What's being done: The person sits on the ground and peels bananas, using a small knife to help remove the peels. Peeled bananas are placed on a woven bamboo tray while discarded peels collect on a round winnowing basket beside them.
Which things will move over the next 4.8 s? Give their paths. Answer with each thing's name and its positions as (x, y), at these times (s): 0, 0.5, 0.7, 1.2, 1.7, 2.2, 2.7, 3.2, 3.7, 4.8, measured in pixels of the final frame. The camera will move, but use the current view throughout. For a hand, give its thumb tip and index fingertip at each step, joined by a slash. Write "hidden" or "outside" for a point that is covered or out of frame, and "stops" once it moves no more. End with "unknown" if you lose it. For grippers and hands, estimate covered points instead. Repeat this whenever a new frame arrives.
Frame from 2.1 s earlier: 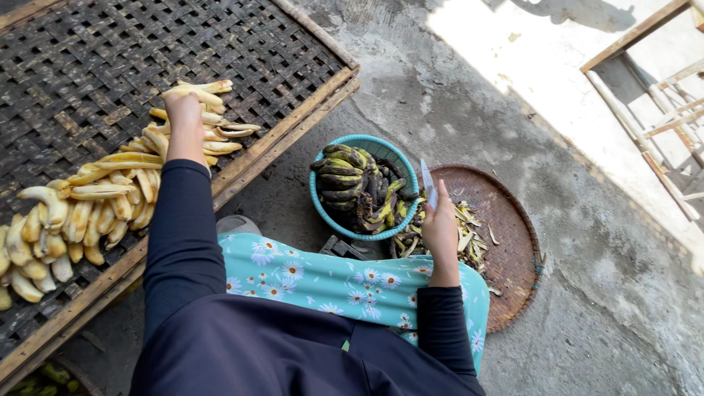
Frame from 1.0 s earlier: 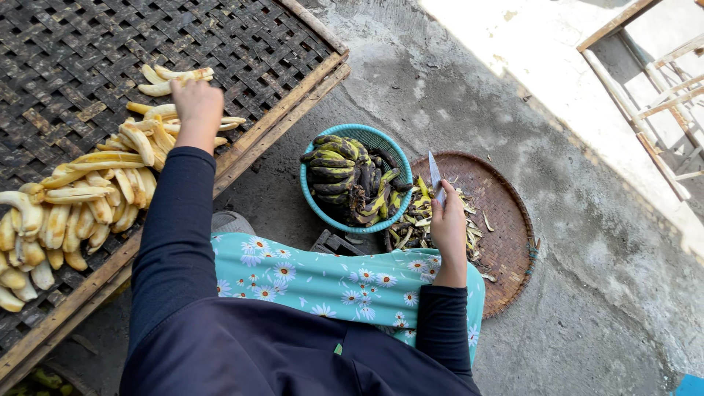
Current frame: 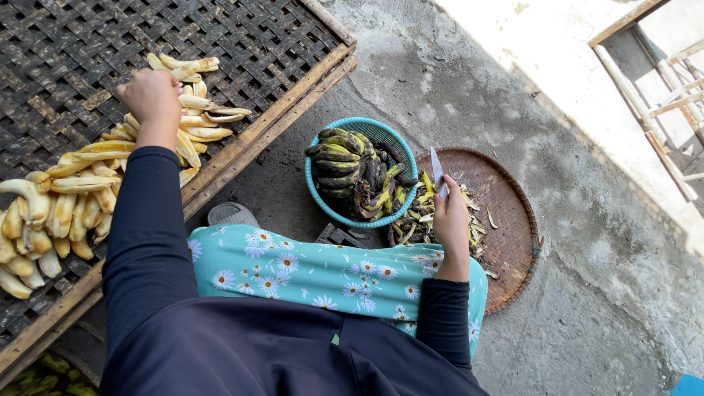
small knife: (439, 176) (487, 201) (500, 208) (404, 240) (411, 224) (415, 223) (481, 235) (415, 208) (431, 204) (440, 223)
small banana: hidden hidden hidden hidden hidden hidden (397, 205) (383, 193) (390, 185) (371, 168)
banana stalk piece: hidden hidden hidden (401, 205) (411, 197) (415, 201) (496, 209) hidden hidden hidden
peeled banana: (183, 101) (191, 120) stops
left hand: (184, 78)/(178, 81) (434, 181)/(460, 166) (406, 203)/(416, 190) (385, 203)/(392, 199) (398, 222)/(389, 199) (396, 210)/(385, 210) (418, 200)/(399, 197) (392, 189)/(395, 183) (393, 193)/(392, 175) (363, 171)/(367, 151)
right hand: (438, 194)/(448, 176) (479, 219)/(492, 206) (487, 222)/(503, 211) (422, 197)/(414, 210) (421, 188)/(414, 190) (418, 192)/(409, 187) (480, 209)/(488, 204) (394, 200)/(402, 196) (433, 208)/(431, 180) (459, 208)/(439, 215)

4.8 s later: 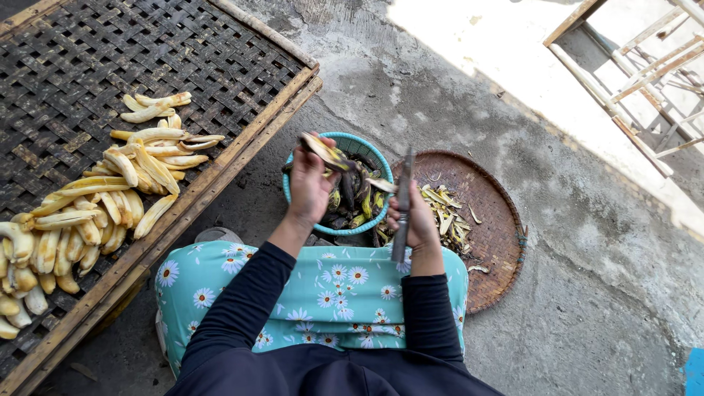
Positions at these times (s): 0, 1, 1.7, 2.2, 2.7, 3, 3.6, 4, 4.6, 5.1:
small knife: (404, 200) (347, 211) (412, 186) (397, 187) (448, 208) (378, 195) (373, 206) (432, 194) (409, 190) (389, 195)
small banana: (327, 153) (355, 184) (357, 188) (362, 200) (316, 167) (335, 178) (338, 183) (373, 208) (383, 201) (360, 210)
left hand: (319, 156)/(320, 138) (343, 171)/(361, 179) (360, 187)/(365, 176) (354, 184)/(366, 179) (313, 160)/(309, 147) (337, 175)/(330, 158) (342, 179)/(333, 168) (371, 208)/(380, 188) (374, 214)/(380, 191) (354, 189)/(366, 185)
right hand: (418, 182)/(402, 193) (360, 223)/(349, 197) (403, 184)/(409, 168) (385, 184)/(380, 185) (438, 186)/(451, 186) (361, 199)/(370, 186) (355, 202)/(362, 193) (426, 179)/(425, 176) (404, 188)/(392, 181) (376, 190)/(373, 189)

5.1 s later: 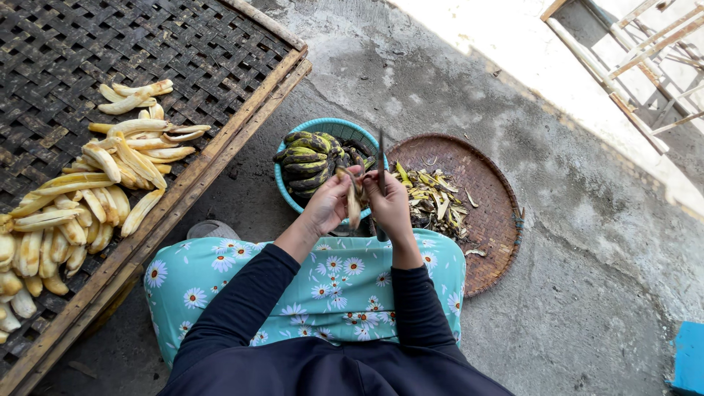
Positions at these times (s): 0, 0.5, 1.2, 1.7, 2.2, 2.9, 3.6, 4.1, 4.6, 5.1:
small knife: (382, 181) (440, 199) (301, 199) (336, 200) (388, 195) (357, 203) (316, 200) (328, 199) (358, 176) (382, 158)
small banana: (353, 198) (331, 184) (291, 175) (298, 172) (292, 166) (294, 169) (298, 173) (314, 184) (321, 192) (281, 164)
left hand: (346, 177)/(359, 171) (331, 161)/(337, 150) (257, 151)/(266, 136) (268, 162)/(266, 146) (261, 150)/(268, 133) (265, 146)/(279, 133) (266, 144)/(282, 136) (290, 151)/(306, 150) (302, 162)/(322, 157) (279, 144)/(283, 151)
right hand: (368, 177)/(366, 176) (441, 171)/(454, 161) (316, 213)/(313, 178) (341, 192)/(332, 171) (412, 173)/(412, 155) (358, 196)/(362, 163) (323, 211)/(317, 182) (329, 204)/(324, 174) (332, 194)/(326, 165) (384, 174)/(400, 145)

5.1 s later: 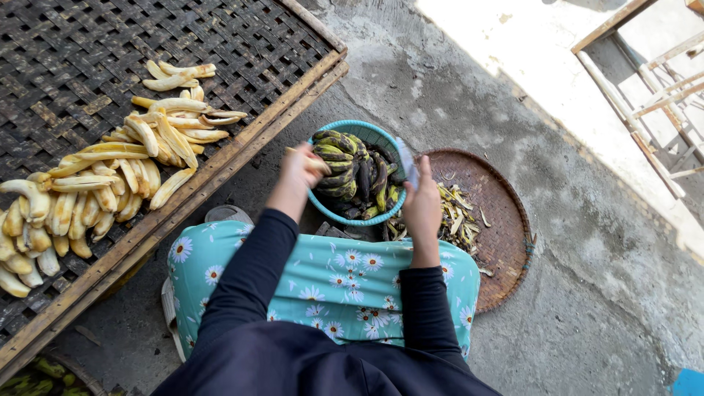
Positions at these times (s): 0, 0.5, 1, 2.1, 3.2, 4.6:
small knife: (409, 167) (443, 172) (443, 178) (377, 166) (468, 217) (463, 200)
small banana: (309, 161) (225, 81) stops
small dark-skinned banana: hidden hidden (383, 169) (373, 173) (345, 143) (373, 176)
left hand: (308, 141)/(311, 149) (352, 125)/(343, 106) (386, 176)/(383, 146) (372, 178)/(370, 169) (341, 136)/(345, 138) (366, 157)/(376, 170)
right hand: (409, 183)/(428, 157) (439, 186)/(463, 167) (438, 192)/(460, 176) (384, 187)/(394, 169) (495, 211)/(486, 203) (470, 189)/(492, 179)

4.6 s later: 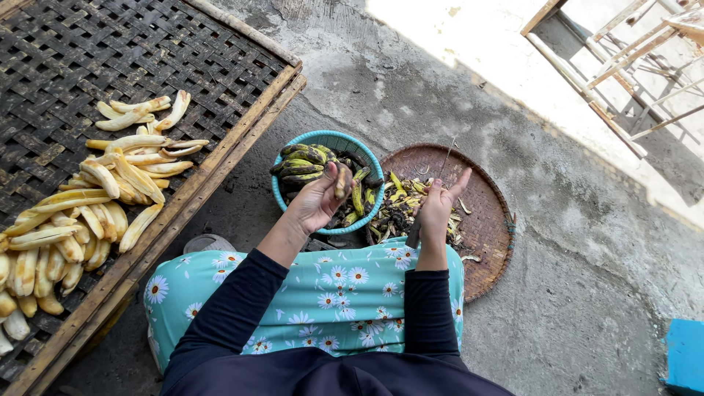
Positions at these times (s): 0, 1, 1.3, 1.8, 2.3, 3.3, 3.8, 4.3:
small knife: (433, 192) (341, 198) (341, 192) (393, 179) (421, 204) (388, 189) (399, 186) (411, 187)
small dark-skinned banana: (342, 183) (338, 185) (331, 182) (356, 195) (350, 173) (364, 194) (370, 192) (342, 178)
left hand: (331, 165)/(344, 176) (328, 167)/(335, 169) (332, 168)/(335, 164) (352, 193)/(361, 168) (346, 180)/(356, 163) (364, 206)/(359, 185) (360, 193)/(370, 181) (341, 177)/(350, 171)
right hand: (438, 180)/(457, 168) (353, 213)/(346, 180) (357, 209)/(348, 182) (398, 184)/(398, 160) (427, 181)/(432, 160) (378, 185)/(370, 186) (391, 178)/(383, 182) (402, 178)/(398, 180)

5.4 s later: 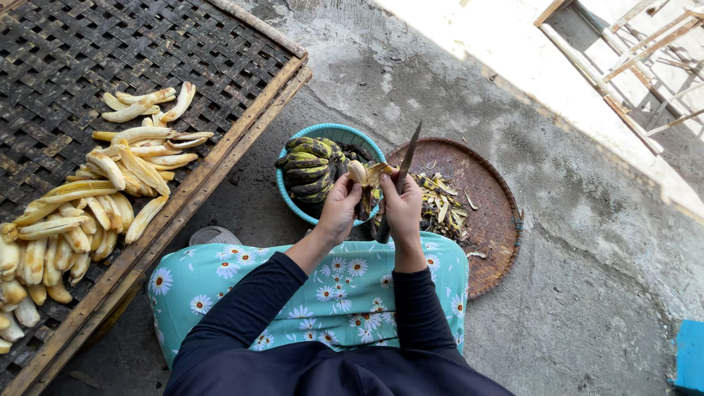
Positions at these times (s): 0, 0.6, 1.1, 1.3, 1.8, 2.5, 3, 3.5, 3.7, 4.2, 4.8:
small knife: (399, 181) (427, 199) (337, 194) (336, 190) (394, 171) (433, 181) (379, 187) (414, 182) (436, 177) (382, 187) hidden
small dark-skinned banana: (360, 181) (320, 158) (327, 156) (329, 153) (358, 183) (346, 177) (346, 172) (355, 181) (341, 172) (362, 186) (351, 175)
left hand: (358, 183)/(365, 173) (326, 157)/(333, 150) (329, 160)/(335, 155) (330, 159)/(336, 155) (355, 179)/(373, 178) (345, 173)/(350, 167) (355, 179)/(353, 169) (357, 182)/(364, 166) (343, 174)/(345, 158) (344, 175)/(349, 154) (443, 160)/(444, 135)
right hand: (384, 176)/(383, 176) (424, 177)/(448, 160) (349, 208)/(345, 176) (352, 207)/(344, 180) (399, 182)/(396, 161) (426, 169)/(464, 164) (367, 180)/(367, 177) (404, 173)/(405, 168) (420, 174)/(446, 160) (357, 187)/(363, 177) (366, 170)/(372, 164)

